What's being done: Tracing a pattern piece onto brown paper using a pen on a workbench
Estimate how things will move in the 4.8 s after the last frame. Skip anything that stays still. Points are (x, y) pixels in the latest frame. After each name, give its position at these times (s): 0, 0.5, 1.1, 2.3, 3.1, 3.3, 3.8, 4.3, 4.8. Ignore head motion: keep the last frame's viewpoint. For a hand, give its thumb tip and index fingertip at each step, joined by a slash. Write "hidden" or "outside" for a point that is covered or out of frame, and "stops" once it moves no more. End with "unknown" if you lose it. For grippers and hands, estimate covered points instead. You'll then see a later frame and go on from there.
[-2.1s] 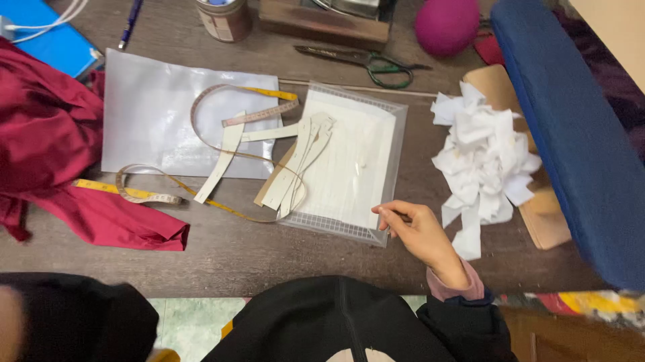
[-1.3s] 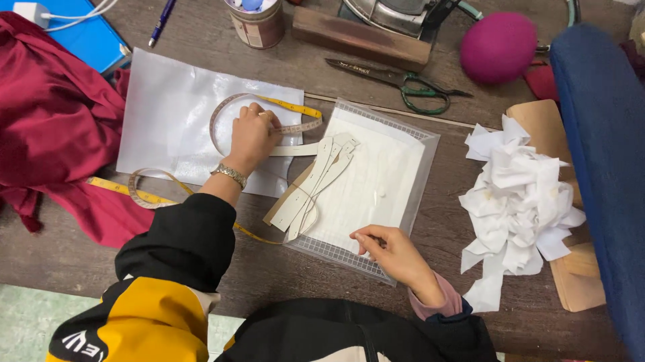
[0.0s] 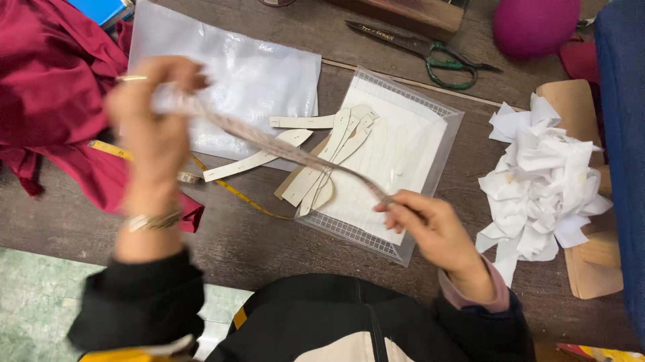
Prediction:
yellow and pinkish measuring tape: (252, 134) (120, 221) (93, 252) (103, 249) (95, 247) stops
curved white pattern piece: (259, 158) (259, 158) (273, 151) hidden (265, 112) stops
bundle of white pattern pieces: (333, 158) (333, 158) (333, 158) (344, 130) (334, 134) (326, 138) (317, 141) (308, 120) (424, 201)
clear plastic envelope with papers: (383, 166) (383, 166) (383, 166) (383, 166) (383, 166) (388, 148) (385, 153) (384, 153) (369, 142)
left hand: (178, 90)/(197, 78) (29, 283)/(22, 232) (272, 165)/(262, 140) (340, 165)/(329, 164) (328, 162)/(309, 115) (321, 161)/(305, 127) (316, 155)/(298, 137) (319, 130)/(308, 120) (427, 213)/(418, 199)
right hand: (391, 211)/(376, 208) (393, 213)/(384, 198) (368, 252)/(356, 226) (395, 251)/(394, 246) (349, 218)/(355, 196) (369, 214)/(381, 177) (441, 221)/(448, 190) (427, 204)/(413, 190) (415, 185)/(407, 184)

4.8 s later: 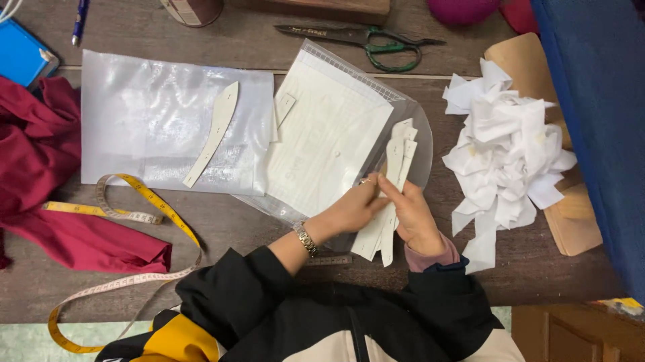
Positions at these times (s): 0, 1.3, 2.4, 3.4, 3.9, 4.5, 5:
bundle of white pattern pieces: (389, 191) (409, 194) (404, 195) (405, 201) (386, 162) (343, 134) (322, 115)
clear plastic envelope with papers: (328, 141) (335, 144) (333, 144) (340, 150) (347, 164) (341, 158) (352, 126)
left hand: (395, 201)/(387, 188) (387, 174)/(386, 162) (367, 182)/(365, 189) (361, 194)/(369, 188) (373, 214)/(381, 206) (365, 208)/(372, 199) (373, 155)/(383, 139)
right hand: (381, 175)/(374, 174) (403, 180)/(398, 182) (406, 179)/(396, 176) (397, 187)/(391, 189) (378, 147)/(375, 148) (382, 165)/(384, 162) (469, 171)/(471, 153)

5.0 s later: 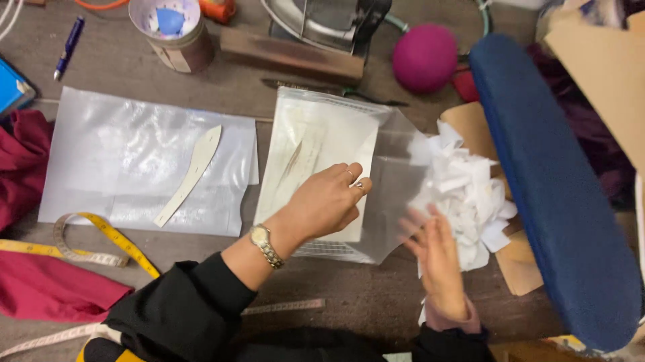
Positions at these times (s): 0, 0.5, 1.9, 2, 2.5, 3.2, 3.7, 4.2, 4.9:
yellow and pinkish measuring tape: (30, 344) (30, 344) (108, 230) (51, 340) (167, 339) (222, 158) (221, 229) (221, 230) (224, 234)
curved white pattern piece: (193, 176) (193, 176) (259, 183) (291, 214) (311, 230) stops
bundle of white pattern pieces: (300, 161) (323, 140) (330, 145) stops
clear plastic envelope with papers: (328, 173) (338, 136) (350, 181) stops
left hand: (349, 204)/(358, 190) (326, 199)/(327, 177) (247, 191)/(243, 182) (284, 216)/(284, 207) (320, 262)/(311, 239) (208, 163)/(201, 155) (318, 219)/(316, 204) (317, 231)/(314, 211) (300, 192)/(300, 194)
right hand: (432, 220)/(433, 204) (391, 234)/(389, 226) (317, 292)/(323, 293) (323, 283)/(324, 280) (358, 247)/(351, 237) (354, 208)/(357, 208) (349, 207)/(350, 205) (351, 211)/(351, 208) (360, 203)/(359, 199)

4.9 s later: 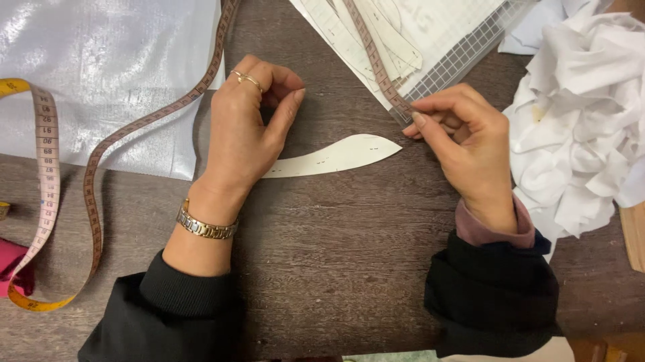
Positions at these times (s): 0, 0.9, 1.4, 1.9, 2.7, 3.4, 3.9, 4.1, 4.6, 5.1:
yellow and pinkish measuring tape: (92, 166) (97, 170) (98, 168) (102, 162) (107, 160) (103, 163) (112, 157) (115, 154) stops
curved white pattern piece: (314, 162) (314, 162) (314, 162) (328, 157) (322, 152) (319, 154) (319, 154) (319, 154) (319, 154) (334, 153)
left hand: (297, 90)/(297, 91) (319, 114)/(312, 117) (330, 124)/(318, 124) (340, 184)/(347, 134) (342, 148)/(349, 123) (223, 48)/(228, 42) (355, 136)/(371, 109) (355, 138)/(372, 116) (361, 137)/(369, 121) (367, 166)/(357, 134)
right hand: (416, 114)/(415, 105) (408, 124)/(413, 121) (408, 121)/(413, 119) (411, 119)/(415, 117) (422, 107)/(427, 105) (420, 110)/(424, 107) (410, 127)/(406, 114) (410, 127)/(406, 114) (414, 122)/(416, 122) (420, 120)/(421, 107)

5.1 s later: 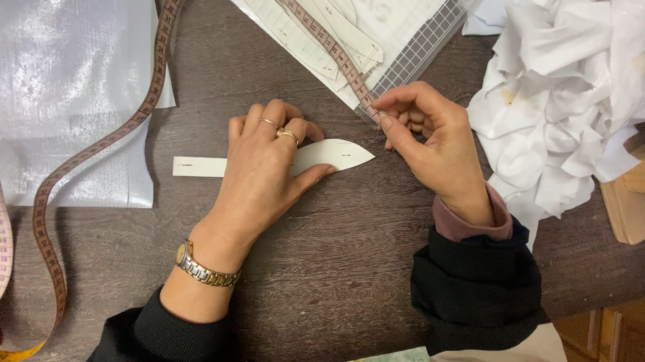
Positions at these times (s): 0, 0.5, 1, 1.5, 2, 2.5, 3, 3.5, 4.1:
yellow and pinkish measuring tape: (42, 196) (41, 199) (40, 198) (42, 197) (42, 196) (43, 195) (42, 192) (38, 192) (20, 198)
curved white pattern piece: (297, 160) (297, 161) (297, 161) (299, 160) (301, 166) (304, 166) (304, 168) (299, 173) (314, 150)
left hand: (332, 170)/(316, 138) (331, 171)/(316, 140) (333, 169)/(318, 140) (332, 171)/(316, 137) (332, 171)/(318, 145) (339, 178)/(324, 143) (337, 169)/(324, 143) (332, 143)/(324, 154) (325, 128)/(317, 137)
right hand: (379, 118)/(377, 105) (381, 119)/(370, 117) (380, 121)/(366, 122) (379, 122)/(366, 121) (378, 123)/(364, 125) (376, 123)/(362, 125) (358, 143)/(352, 128) (359, 143)/(362, 145) (371, 110)/(375, 114)

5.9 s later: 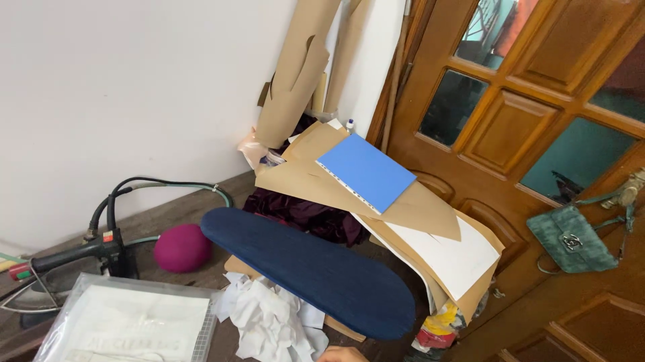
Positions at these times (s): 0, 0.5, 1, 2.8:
right hand: outside (360, 283)/(356, 285) (382, 163)/(380, 163) unknown

